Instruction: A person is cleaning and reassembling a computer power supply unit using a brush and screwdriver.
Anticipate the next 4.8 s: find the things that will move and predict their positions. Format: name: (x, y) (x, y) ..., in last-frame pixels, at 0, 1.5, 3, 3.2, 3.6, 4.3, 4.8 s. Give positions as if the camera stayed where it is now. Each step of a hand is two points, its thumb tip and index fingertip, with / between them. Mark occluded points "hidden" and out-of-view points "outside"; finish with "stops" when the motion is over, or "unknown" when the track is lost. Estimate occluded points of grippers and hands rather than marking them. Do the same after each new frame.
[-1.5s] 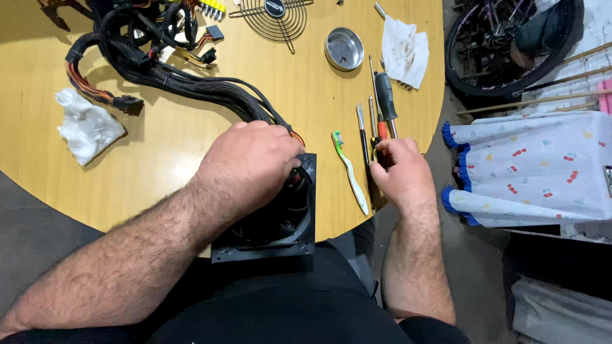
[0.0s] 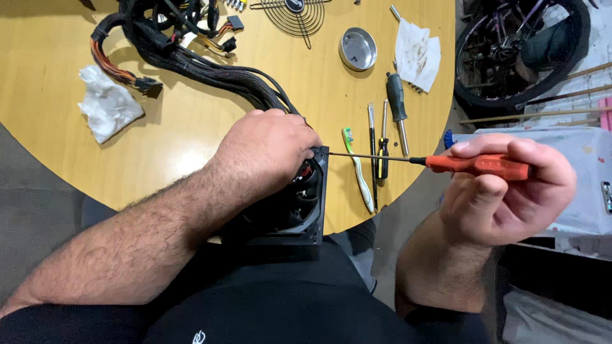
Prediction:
red-handled screwdriver: (440, 163) (410, 129) (412, 116) (406, 127) (415, 129) (415, 129) (405, 126)
right hand: (494, 182)/(518, 146) (468, 131)/(483, 85) (438, 125)/(487, 74) (409, 128)/(473, 91) (447, 133)/(498, 107) (429, 118)/(495, 99) (426, 129)/(483, 95)

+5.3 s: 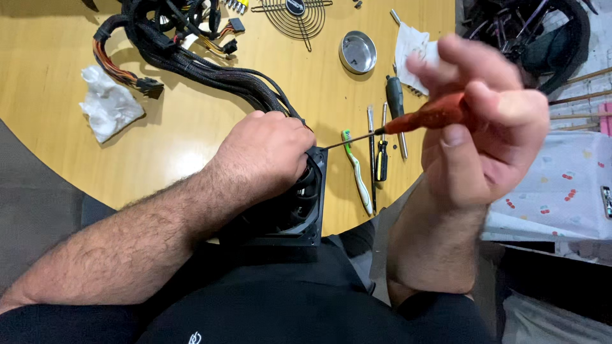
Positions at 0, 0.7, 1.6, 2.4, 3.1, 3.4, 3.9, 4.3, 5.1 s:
red-handled screwdriver: (404, 123) (399, 118) (404, 124) (401, 117) (397, 127) (401, 124) (505, 174) (491, 238) (482, 228)
left hand: (300, 154)/(295, 152) (300, 151)/(295, 153) (302, 151)/(296, 154) (300, 152)/(297, 153) (292, 152)/(298, 152) (294, 151)/(297, 152) (299, 162)/(320, 152) (326, 152)/(317, 142) (353, 63)/(345, 58)
right hand: (456, 125)/(474, 97) (429, 120)/(473, 86) (422, 122)/(482, 88) (416, 124)/(478, 90) (399, 131)/(467, 104) (407, 124)/(473, 99) (522, 184)/outside (507, 249)/(559, 259) (488, 236)/(535, 241)

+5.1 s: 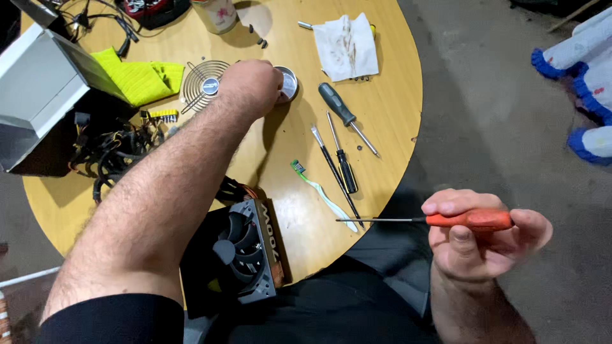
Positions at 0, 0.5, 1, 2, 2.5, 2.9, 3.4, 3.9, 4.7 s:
red-handled screwdriver: (436, 220) (433, 225) (447, 231) (288, 303) (270, 317) (276, 308) hidden hidden (290, 275)
black power supply unit with fan and cables: (229, 253) (229, 253) (229, 253) (229, 253) (228, 249) (235, 245) (239, 243) (241, 239) (244, 237)
left hand: (275, 97)/(268, 96) (280, 96)/(268, 92) (270, 84)/(272, 78) outside (197, 329)/(169, 270) (210, 309)/(186, 282) (232, 298)/(160, 239) (226, 293)/(187, 232) (224, 293)/(194, 234)
right hand: (457, 225)/(513, 216) (453, 232)/(509, 224) (471, 241)/(532, 234) (255, 342)/outside (251, 309)/(250, 303) (258, 300)/(255, 297) (276, 302)/(266, 297) (279, 297)/(270, 291) (237, 304)/(233, 303)

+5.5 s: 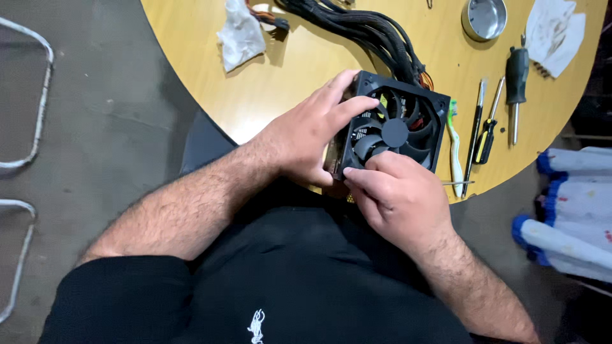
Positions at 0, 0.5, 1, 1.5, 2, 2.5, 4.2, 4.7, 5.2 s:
red-handled screwdriver: (446, 183) (444, 190) (398, 187) (363, 184) (434, 192) (432, 193) (523, 267) (451, 233) (441, 212)
right hand: (352, 179)/(349, 171) (346, 180)/(347, 171) (345, 186)/(344, 179) (346, 186)/(350, 182) (341, 184)/(348, 182) (343, 185)/(348, 181) (594, 312)/(572, 276) (480, 266)/(557, 276) (467, 235)/(562, 254)

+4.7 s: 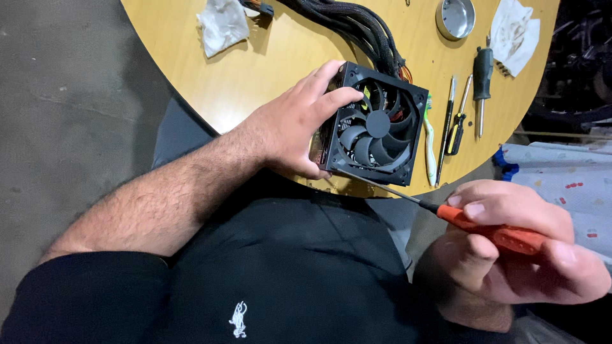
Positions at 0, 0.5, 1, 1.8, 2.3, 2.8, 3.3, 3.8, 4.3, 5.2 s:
red-handled screwdriver: (454, 216) (447, 196) (435, 195) (432, 182) (438, 183) (432, 188) (428, 189) (431, 187) (433, 174) (426, 178)
right hand: (482, 245)/(555, 249) (467, 217)/(567, 227) (430, 213)/(545, 214) (455, 207)/(546, 184) (429, 202)/(482, 177) (457, 214)/(530, 206) (416, 207)/(519, 194) (410, 208)/(514, 174) (426, 183)/(545, 168) (439, 194)/(532, 184)

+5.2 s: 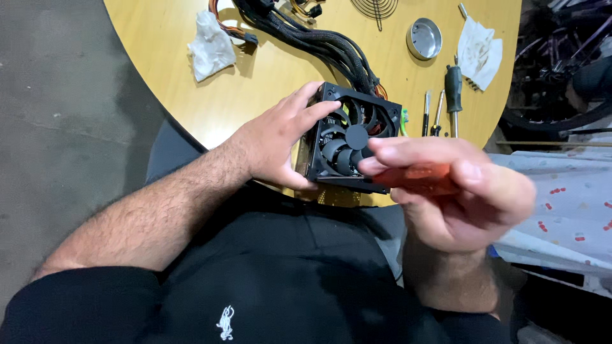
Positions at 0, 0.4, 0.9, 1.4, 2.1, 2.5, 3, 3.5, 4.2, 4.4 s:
red-handled screwdriver: (387, 178) (386, 174) (393, 173) (469, 195) (544, 246) (410, 196) (394, 193) (387, 198) stops
left hand: (312, 189)/(336, 103) (308, 190)/(335, 105) (312, 189)/(335, 105) (313, 195)/(328, 93) (310, 193)/(327, 90) (314, 189)/(330, 91) (311, 194)/(331, 91) (313, 191)/(335, 92) stops
right hand: (403, 193)/(466, 175) (393, 187)/(452, 163) (378, 178)/(462, 160) (473, 210)/(596, 223) (565, 261)/(554, 241) (388, 208)/(400, 173) (374, 200)/(384, 176) (378, 194)/(381, 179) (381, 188)/(380, 186) (385, 189)/(382, 184)

